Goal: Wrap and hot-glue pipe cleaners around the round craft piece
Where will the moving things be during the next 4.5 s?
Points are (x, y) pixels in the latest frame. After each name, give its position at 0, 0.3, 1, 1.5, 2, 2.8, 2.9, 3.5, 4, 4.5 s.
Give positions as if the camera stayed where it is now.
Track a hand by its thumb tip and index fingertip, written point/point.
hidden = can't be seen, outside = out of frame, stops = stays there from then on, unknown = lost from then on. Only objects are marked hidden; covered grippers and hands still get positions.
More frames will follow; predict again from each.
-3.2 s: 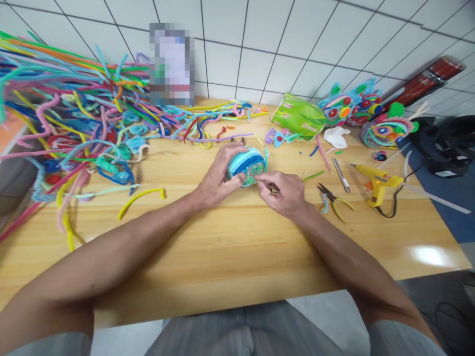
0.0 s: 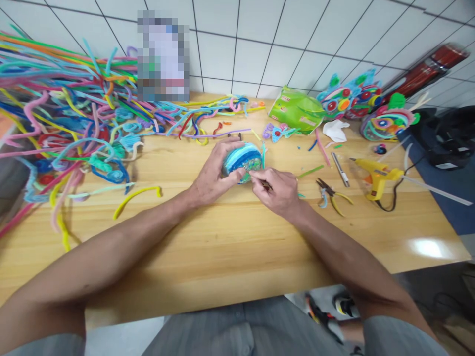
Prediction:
teal pipe cleaner: (264, 159) (264, 160) (252, 159) (257, 158) (260, 156) (262, 155) stops

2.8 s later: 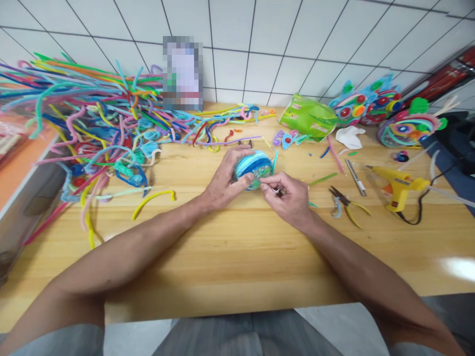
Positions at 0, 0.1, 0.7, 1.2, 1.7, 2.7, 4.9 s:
small scissors: (265, 183) (265, 183) (269, 183) (267, 182) (267, 184) (295, 155) (293, 158)
teal pipe cleaner: (275, 163) (276, 163) (275, 164) (276, 165) (277, 165) (251, 162) (252, 145)
right hand: (264, 184)/(260, 185) (264, 184)/(260, 185) (267, 184)/(263, 184) (265, 183)/(260, 184) (265, 185)/(260, 185) (288, 163)/(294, 154) (289, 180)/(289, 168)

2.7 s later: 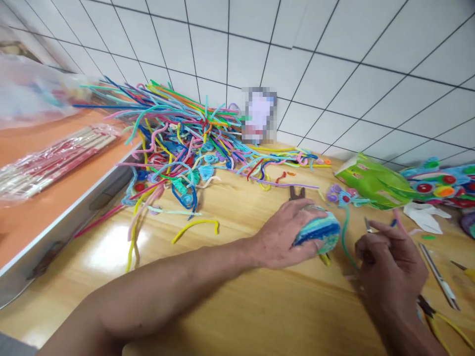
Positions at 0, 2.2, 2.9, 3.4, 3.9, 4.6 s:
teal pipe cleaner: (345, 242) (347, 223) stops
right hand: (359, 236)/(368, 227) (352, 253)/(353, 237) (335, 245)/(334, 241) stops

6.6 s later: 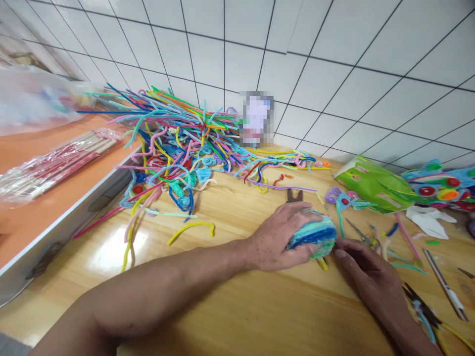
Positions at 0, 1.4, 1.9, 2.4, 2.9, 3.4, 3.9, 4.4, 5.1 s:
left hand: (316, 252)/(326, 222) (314, 251)/(325, 222) (314, 252)/(325, 221) (313, 250)/(326, 221) (318, 253)/(325, 222) (318, 252)/(326, 222) (309, 242)/(319, 218) (311, 244)/(321, 219) (315, 248)/(320, 219)
right hand: (335, 249)/(331, 244) (334, 248)/(331, 243) (332, 249)/(330, 244) (333, 250)/(329, 244) (340, 253)/(336, 247) (350, 246)/(350, 242) outside/(463, 238) (341, 243)/(340, 237) (335, 247)/(321, 225)

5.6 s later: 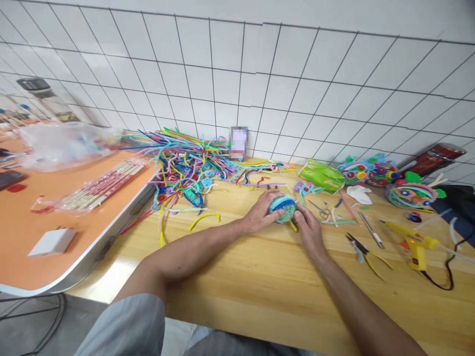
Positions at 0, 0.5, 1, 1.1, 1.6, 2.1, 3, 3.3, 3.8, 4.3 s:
right hand: (295, 210)/(291, 204) (296, 210)/(291, 205) (297, 212)/(291, 206) (297, 213)/(291, 208) (298, 212)/(292, 206) (282, 219)/(290, 201) stops

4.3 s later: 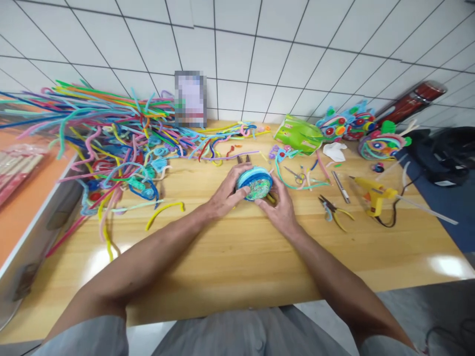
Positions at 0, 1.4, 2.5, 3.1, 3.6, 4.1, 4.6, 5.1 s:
left hand: (249, 189)/(254, 168) (249, 180)/(249, 169) (228, 160)/(228, 172) (235, 162)/(230, 171) (236, 162)/(231, 172) (273, 210)/(256, 209) (282, 228)/(262, 221) (281, 223)/(260, 220)
right hand: (254, 199)/(267, 174) (254, 199)/(264, 173) (254, 198)/(264, 174) (254, 199)/(265, 174) (253, 199)/(264, 174) (272, 219)/(270, 207) (274, 223)/(267, 217) (277, 224)/(275, 216)

